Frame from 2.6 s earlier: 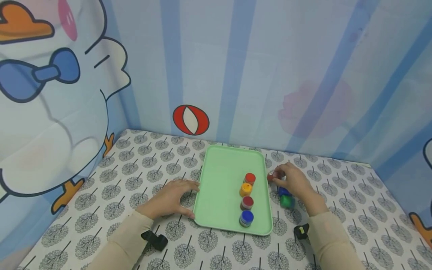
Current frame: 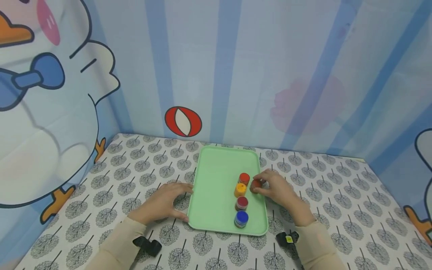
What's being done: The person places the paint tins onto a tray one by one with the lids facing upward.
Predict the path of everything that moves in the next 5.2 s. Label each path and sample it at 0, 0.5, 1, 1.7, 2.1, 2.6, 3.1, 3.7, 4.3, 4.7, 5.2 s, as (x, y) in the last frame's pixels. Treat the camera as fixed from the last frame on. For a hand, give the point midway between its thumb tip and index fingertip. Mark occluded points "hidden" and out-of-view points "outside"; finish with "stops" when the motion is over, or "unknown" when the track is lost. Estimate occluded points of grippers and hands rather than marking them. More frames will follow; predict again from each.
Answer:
right hand: (250, 181) (250, 180) (254, 177) (271, 175) (276, 178) (278, 180) (277, 184) (276, 183) (277, 182) (277, 180) (273, 179)

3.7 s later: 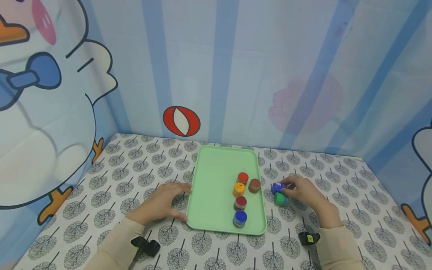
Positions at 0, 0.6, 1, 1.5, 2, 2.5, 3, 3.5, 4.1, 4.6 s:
blue paint tin: (277, 187) (280, 187) (281, 185) (277, 184) (269, 190) (261, 195) (256, 198) stops
right hand: (275, 183) (276, 181) (276, 179) (272, 178) (263, 184) (255, 189) (250, 193) (249, 194) (249, 193) (254, 188)

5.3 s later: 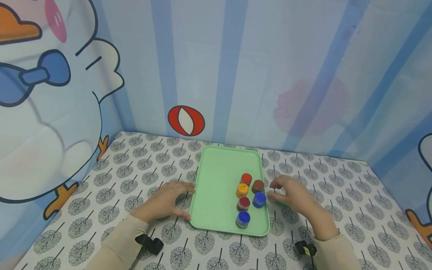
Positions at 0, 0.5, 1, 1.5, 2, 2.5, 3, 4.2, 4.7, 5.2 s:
green paint tin: (283, 203) (283, 203) (283, 203) (284, 201) (284, 200) (283, 199) (282, 199) (267, 210) (262, 212) (261, 213)
right hand: (265, 187) (271, 190) (278, 192) (280, 196) (278, 197) (278, 195) (276, 195) (261, 204) (257, 206) (257, 208)

